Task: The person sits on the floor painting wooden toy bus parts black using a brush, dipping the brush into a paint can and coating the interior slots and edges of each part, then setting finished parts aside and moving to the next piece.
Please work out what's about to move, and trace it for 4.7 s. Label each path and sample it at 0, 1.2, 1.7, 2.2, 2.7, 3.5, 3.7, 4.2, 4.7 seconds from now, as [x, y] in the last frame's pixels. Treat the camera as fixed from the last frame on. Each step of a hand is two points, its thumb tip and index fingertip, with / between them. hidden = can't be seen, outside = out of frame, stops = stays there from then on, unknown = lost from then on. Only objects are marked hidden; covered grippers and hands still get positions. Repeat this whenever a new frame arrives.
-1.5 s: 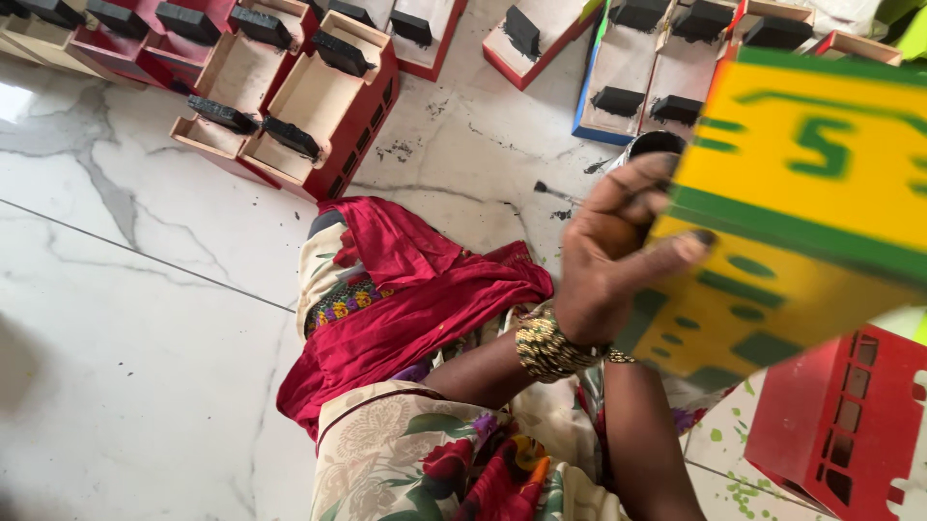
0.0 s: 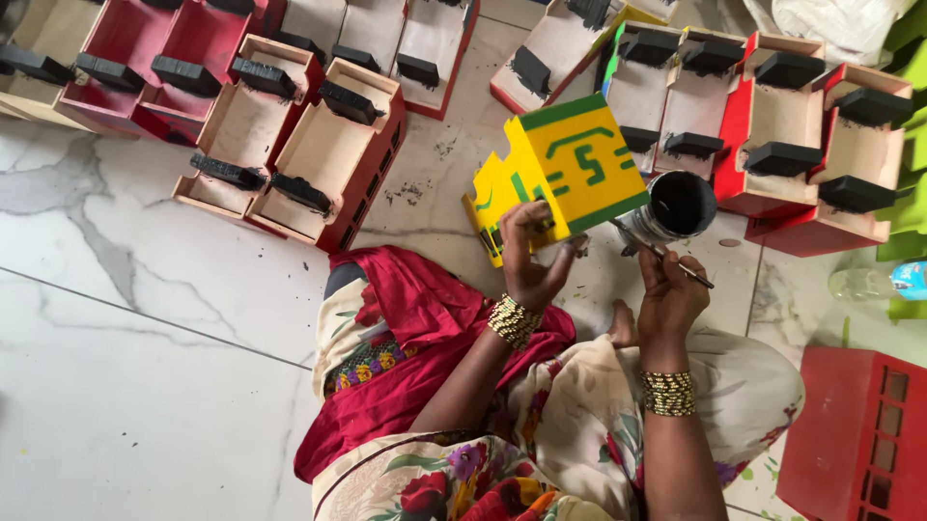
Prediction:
yellow and green wooden toy bus: [558, 181] [490, 187] [498, 183] [487, 176] [478, 177] [463, 167] [450, 186] [458, 202] [501, 179]
paintbrush: [660, 253] [726, 268] [739, 288] [755, 307] [757, 283] [779, 266] [773, 265] stops
left hand: [569, 239]/[538, 214] [453, 138]/[404, 143] [582, 254]/[535, 183] [552, 248]/[487, 164] [521, 250]/[485, 137] [481, 173]/[474, 143] [427, 196]/[442, 201] [441, 230]/[444, 201] [527, 233]/[554, 150]
right hand: [676, 258]/[685, 258] [748, 281]/[763, 289] [763, 296]/[778, 304] [781, 309]/[794, 318] [785, 293]/[797, 297] [800, 280]/[809, 288] [798, 277]/[807, 287] [793, 286]/[800, 295] [793, 284]/[805, 292]

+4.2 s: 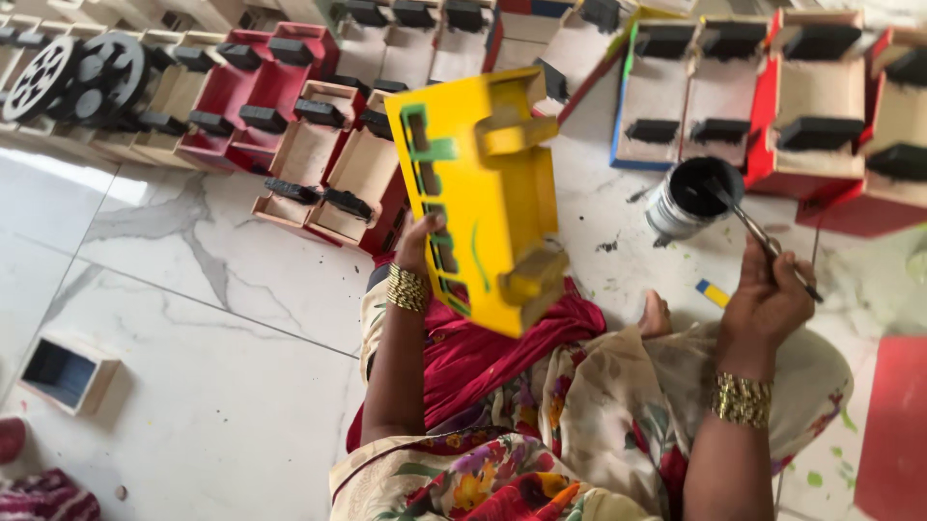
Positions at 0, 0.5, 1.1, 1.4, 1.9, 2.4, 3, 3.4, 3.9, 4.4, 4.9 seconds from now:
yellow and green wooden toy bus: [475, 200] [516, 178] [516, 187] [516, 187] [516, 187] [516, 187] [546, 208] [547, 206] [549, 199] [559, 196] [545, 197]
paintbrush: [763, 239] [769, 233] [737, 236] [704, 261] [671, 284] [664, 251] [686, 246] [684, 242] [705, 235] [816, 211] [821, 227]
left hand: [440, 214]/[446, 191] [528, 218]/[540, 139] [582, 309]/[586, 277] [610, 352]/[602, 333] [578, 374]/[568, 354] [426, 219]/[429, 216] [480, 245]/[486, 235] [499, 206]/[502, 213] [535, 182]/[525, 203] [602, 248]/[590, 162] [547, 238]/[554, 151]
right hand: [789, 247]/[800, 256] [794, 247]/[809, 255] [761, 239]/[779, 247] [723, 255]/[748, 260] [681, 272]/[704, 277] [679, 246]/[700, 250] [700, 248]/[719, 253] [699, 245]/[717, 248] [723, 237]/[740, 242] [840, 233]/[855, 240] [846, 246]/[861, 249]

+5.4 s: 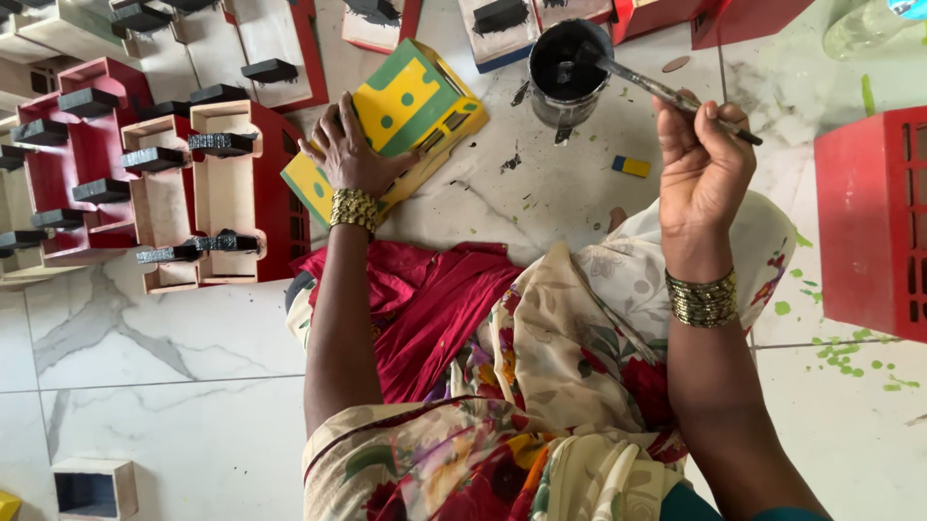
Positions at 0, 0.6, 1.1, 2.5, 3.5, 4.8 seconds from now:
yellow and green wooden toy bus: [388, 133] [361, 153] [361, 153] [362, 137] [394, 169] [364, 155]
paintbrush: [671, 95] [632, 128] [625, 118] [608, 114] [591, 116] [594, 75]
left hand: [421, 156]/[340, 84] [554, 282]/[553, 274] [506, 281]/[498, 269] [418, 176]/[360, 97] [344, 183]/[377, 172] [354, 184]/[339, 170]
right hand: [705, 108]/[718, 107] [661, 122]/[682, 124] [653, 119]/[675, 116] [631, 111]/[647, 108] [610, 108]/[629, 107] [605, 66]/[629, 63]

